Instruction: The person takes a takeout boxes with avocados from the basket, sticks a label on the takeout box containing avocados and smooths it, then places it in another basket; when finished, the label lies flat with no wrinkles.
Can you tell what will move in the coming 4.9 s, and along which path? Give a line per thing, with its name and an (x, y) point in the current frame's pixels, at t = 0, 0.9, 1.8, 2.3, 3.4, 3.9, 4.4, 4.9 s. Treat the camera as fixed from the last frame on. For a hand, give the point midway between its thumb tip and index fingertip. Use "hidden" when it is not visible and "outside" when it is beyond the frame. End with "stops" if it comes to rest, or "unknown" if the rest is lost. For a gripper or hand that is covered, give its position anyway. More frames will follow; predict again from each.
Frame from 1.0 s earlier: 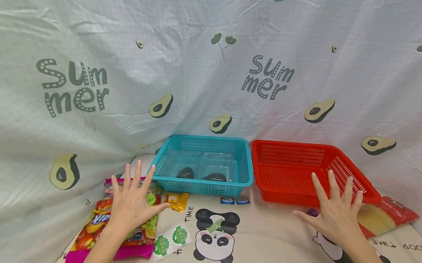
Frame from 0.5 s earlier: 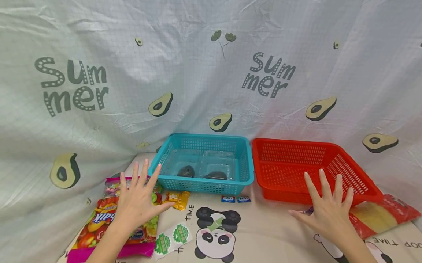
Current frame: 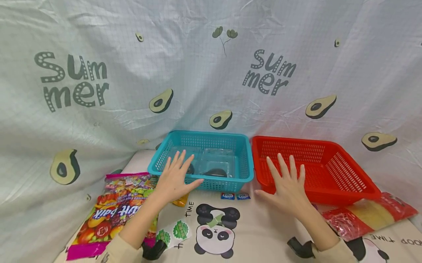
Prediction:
clear plastic box with avocado: (218, 164) (217, 162) (220, 155) (223, 155) (235, 217) stops
left hand: (195, 167) (206, 162) (207, 153) (204, 156) (214, 220) (194, 216) (179, 230) (180, 222)
right hand: (260, 174) (226, 159) (229, 149) (239, 152) (253, 212) (256, 210) (255, 212) (258, 208)

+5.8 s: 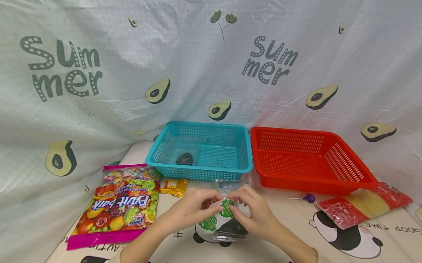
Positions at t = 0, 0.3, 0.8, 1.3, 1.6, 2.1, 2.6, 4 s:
round green sticker label: (226, 208) (226, 207) (237, 197) (239, 197) (245, 192) (244, 192) (242, 191) (235, 201)
round green sticker label: (209, 221) (209, 220) (214, 199) (208, 197) (183, 197) (175, 212) (177, 215) (176, 212)
white label backing paper: (218, 216) (217, 214) (224, 198) (218, 196) (192, 195) (184, 209) (189, 209) (184, 208)
left hand: (221, 207) (220, 205) (207, 197) (196, 194) (174, 195) (166, 206) (187, 198) (227, 198)
right hand: (226, 203) (229, 205) (240, 197) (244, 196) (249, 192) (248, 193) (247, 192) (241, 202)

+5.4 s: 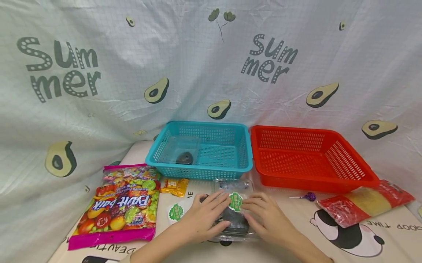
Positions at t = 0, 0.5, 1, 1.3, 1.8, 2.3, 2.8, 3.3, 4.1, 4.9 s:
clear plastic box with avocado: (233, 210) (234, 210) (235, 202) (252, 171) (280, 148) (278, 154) stops
clear plastic box with avocado: (183, 150) (183, 150) (183, 150) (183, 150) (183, 150) (183, 150) (183, 150) (183, 150) (183, 152) (192, 141)
round green sticker label: (235, 202) (235, 202) (239, 197) (255, 169) (283, 139) (278, 151) stops
left hand: (228, 211) (217, 225) (217, 225) (234, 196) (271, 159) (269, 162) (267, 166) (222, 150) (172, 153) (183, 146)
right hand: (241, 210) (246, 221) (250, 221) (265, 195) (286, 156) (282, 156) (281, 160) (255, 151) (188, 157) (199, 144)

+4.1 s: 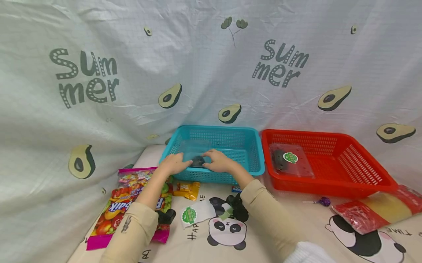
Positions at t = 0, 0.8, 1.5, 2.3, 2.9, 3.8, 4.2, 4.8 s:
clear plastic box with avocado: (195, 155) (205, 144) (242, 173) (247, 209) stops
round green sticker label: (189, 215) (189, 215) (189, 215) (189, 215) (189, 215) (190, 211) (214, 208) (239, 213)
white label backing paper: (198, 213) (198, 213) (198, 213) (198, 213) (198, 213) (196, 205) (221, 202) (238, 210)
left hand: (184, 156) (195, 149) (225, 193) (230, 230) (202, 209) (190, 204) (212, 204) (238, 208)
right hand: (200, 160) (211, 147) (259, 190) (264, 227) (264, 226) (265, 223) (255, 214) (244, 210)

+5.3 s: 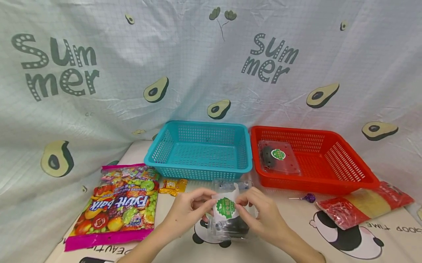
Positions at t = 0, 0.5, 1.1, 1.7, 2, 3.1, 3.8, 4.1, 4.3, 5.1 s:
round green sticker label: (226, 207) (226, 208) (236, 197) (240, 196) (240, 197) (234, 201) stops
white label backing paper: (226, 204) (223, 200) (182, 201) (179, 207) stops
left hand: (215, 200) (208, 196) (166, 196) (165, 190) (201, 194) (225, 197) (225, 198) (229, 207) (230, 214) (223, 221)
right hand: (232, 206) (234, 207) (243, 200) (247, 197) (246, 197) (240, 201) (239, 200) (237, 204) (235, 210) (241, 215)

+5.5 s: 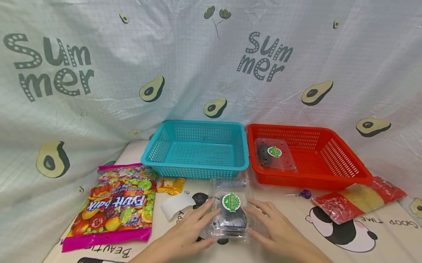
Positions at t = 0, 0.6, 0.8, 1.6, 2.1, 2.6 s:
clear plastic box with avocado: (230, 210) (233, 207) (242, 198) (300, 150) (315, 151) (311, 157)
round green sticker label: (231, 202) (236, 202) (243, 192) (300, 141) (317, 146) (313, 155)
left hand: (216, 224) (223, 228) (228, 220) (288, 161) (308, 164) (306, 175)
right hand: (241, 220) (246, 221) (255, 213) (310, 150) (327, 151) (321, 160)

